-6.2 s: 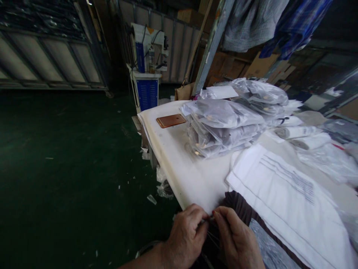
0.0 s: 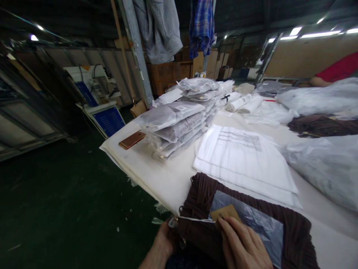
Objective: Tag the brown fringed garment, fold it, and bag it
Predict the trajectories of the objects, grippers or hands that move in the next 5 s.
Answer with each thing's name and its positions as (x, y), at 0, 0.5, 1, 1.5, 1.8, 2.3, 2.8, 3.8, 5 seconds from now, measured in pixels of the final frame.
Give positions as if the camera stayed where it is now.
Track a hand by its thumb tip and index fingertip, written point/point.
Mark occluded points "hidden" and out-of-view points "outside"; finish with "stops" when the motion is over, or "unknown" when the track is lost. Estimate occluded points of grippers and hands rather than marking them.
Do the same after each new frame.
brown fringed garment: (238, 228) (244, 237) (240, 226) (232, 215) (234, 212) stops
narrow clear plastic sleeve: (173, 223) (202, 213) (240, 224) (236, 224) stops
frosted packaging bag with printed text: (243, 161) (243, 161) (243, 161) (243, 161) (243, 161) (243, 161) (239, 151) stops
left hand: (177, 217)/(176, 220) (189, 219)/(192, 214) (222, 223)/(231, 218) (228, 191)/(234, 190) (226, 164)/(232, 162) (228, 163)/(229, 161) (242, 170)/(241, 167) (242, 168)/(242, 171) (239, 164)/(238, 169)
right hand: (225, 237)/(220, 220) (235, 242)/(222, 224) (261, 255)/(244, 235) (277, 214)/(269, 200) (251, 169)/(247, 165) (250, 165)/(248, 169) stops

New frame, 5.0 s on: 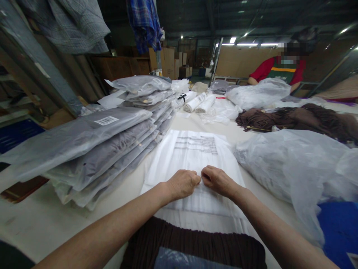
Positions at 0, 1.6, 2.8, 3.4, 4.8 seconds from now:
frosted packaging bag with printed text: (196, 163) (196, 163) (194, 172) (196, 171) (197, 170)
left hand: (194, 181)/(193, 188) (182, 180)/(185, 183) (144, 180)/(139, 180) (146, 187)/(146, 179) (138, 192)/(150, 179)
right hand: (206, 177)/(204, 181) (221, 186)/(215, 189) (249, 206)/(254, 199) (240, 208)/(247, 192) unknown

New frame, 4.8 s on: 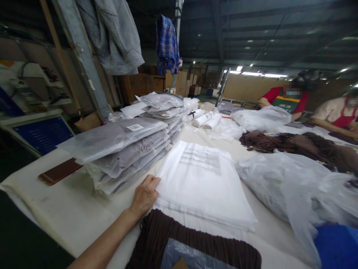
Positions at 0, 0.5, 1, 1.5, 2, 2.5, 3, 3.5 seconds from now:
frosted packaging bag with printed text: (201, 181) (198, 179) (198, 179) (198, 179) (199, 177) (199, 175) (198, 174) (213, 177)
left hand: (149, 191)/(159, 181) (149, 192)/(159, 183) (151, 193)/(160, 180) (192, 204)/(191, 193) (191, 190)/(188, 191) (193, 194)/(193, 193) (178, 184)/(184, 192) (151, 179)/(149, 183)

